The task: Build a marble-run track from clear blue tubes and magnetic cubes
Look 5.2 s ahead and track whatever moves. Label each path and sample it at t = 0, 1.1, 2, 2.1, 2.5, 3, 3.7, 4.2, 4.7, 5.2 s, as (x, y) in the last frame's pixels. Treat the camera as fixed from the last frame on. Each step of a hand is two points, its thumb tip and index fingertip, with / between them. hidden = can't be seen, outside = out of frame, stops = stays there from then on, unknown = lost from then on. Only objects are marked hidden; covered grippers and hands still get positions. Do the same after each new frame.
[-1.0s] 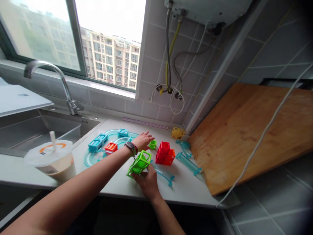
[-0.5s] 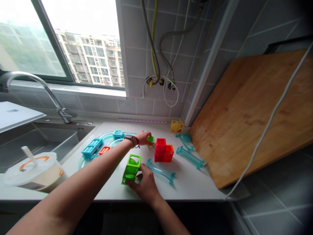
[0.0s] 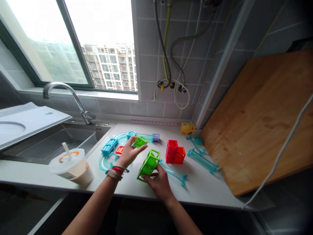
green magnetic cube stack: (149, 165) (152, 162) (150, 166) (151, 170) (152, 169) (155, 165) (153, 168) (153, 176) (140, 162) (149, 170)
single green magnetic cube: (140, 142) (136, 157) (134, 161) (134, 160) (136, 159) (145, 168) (140, 172) (139, 177) (129, 166) hidden
left hand: (147, 147)/(141, 142) (135, 160)/(134, 154) (137, 158)/(135, 154) (136, 157)/(134, 153) (135, 153)/(134, 155) (144, 161)/(140, 159) (146, 167)/(141, 155) (139, 172)/(148, 170) (139, 169)/(134, 157) (149, 168)/(145, 160)
right hand: (142, 176)/(148, 166) (154, 168)/(154, 156) (152, 172)/(151, 159) (150, 174)/(150, 160) (152, 171)/(154, 158) (157, 168)/(159, 159) (155, 167)/(151, 161) (157, 164)/(150, 172) (157, 168)/(152, 165) (155, 169)/(158, 159)

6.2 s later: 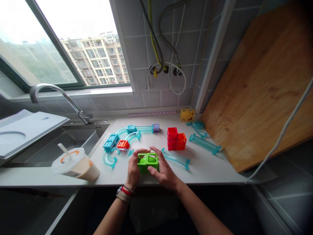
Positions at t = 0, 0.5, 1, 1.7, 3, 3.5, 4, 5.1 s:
green magnetic cube stack: (149, 161) (152, 159) (152, 159) (150, 162) (159, 160) (155, 159) (153, 164) (155, 167)
left hand: (134, 153)/(144, 149) (140, 155)/(146, 158) (139, 156)/(146, 148) (142, 155)/(148, 154) (152, 159)/(154, 155) (144, 150)/(152, 151) (137, 153)/(144, 147) (159, 184)/(152, 155)
right hand: (151, 169)/(151, 150) (155, 154)/(151, 152) (150, 169)/(149, 146) (151, 157)/(144, 155) (160, 168)/(161, 150) (147, 166)/(143, 151) (150, 153)/(150, 147) (164, 181)/(162, 162)

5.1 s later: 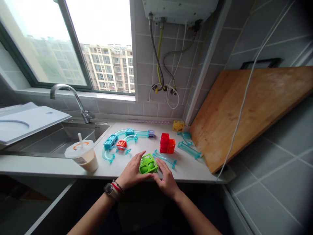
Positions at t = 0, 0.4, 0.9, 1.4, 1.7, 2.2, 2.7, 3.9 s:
green magnetic cube stack: (148, 164) (146, 150) (164, 120) (164, 130) (164, 129) (166, 126) hidden (165, 125)
left hand: (151, 176)/(147, 152) (150, 158)/(155, 139) (166, 126)/(172, 114) (167, 131)/(172, 124) (170, 130)/(171, 123) (172, 126)/(173, 121) unknown
right hand: (155, 174)/(155, 159) (160, 173)/(158, 164) (157, 170)/(154, 166) (157, 174)/(154, 168) (157, 174)/(154, 167) (154, 176)/(152, 169) (155, 176)/(152, 169) (168, 146)/(170, 138)

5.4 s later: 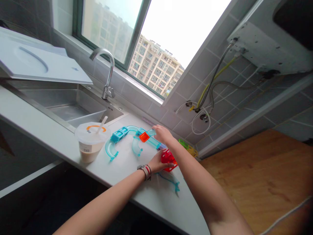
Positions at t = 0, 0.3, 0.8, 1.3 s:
orange magnetic cube: (144, 137) (158, 138) (158, 145) (158, 145)
curved clear blue tube: (152, 133) (166, 134) (167, 140) (182, 148)
left hand: (173, 166)/(170, 151) (165, 147)/(162, 143) (161, 143)/(160, 143) (159, 142)/(158, 142)
right hand: (157, 135)/(151, 131) (168, 136)/(166, 131) (168, 144)/(166, 137) (184, 152)/(185, 147)

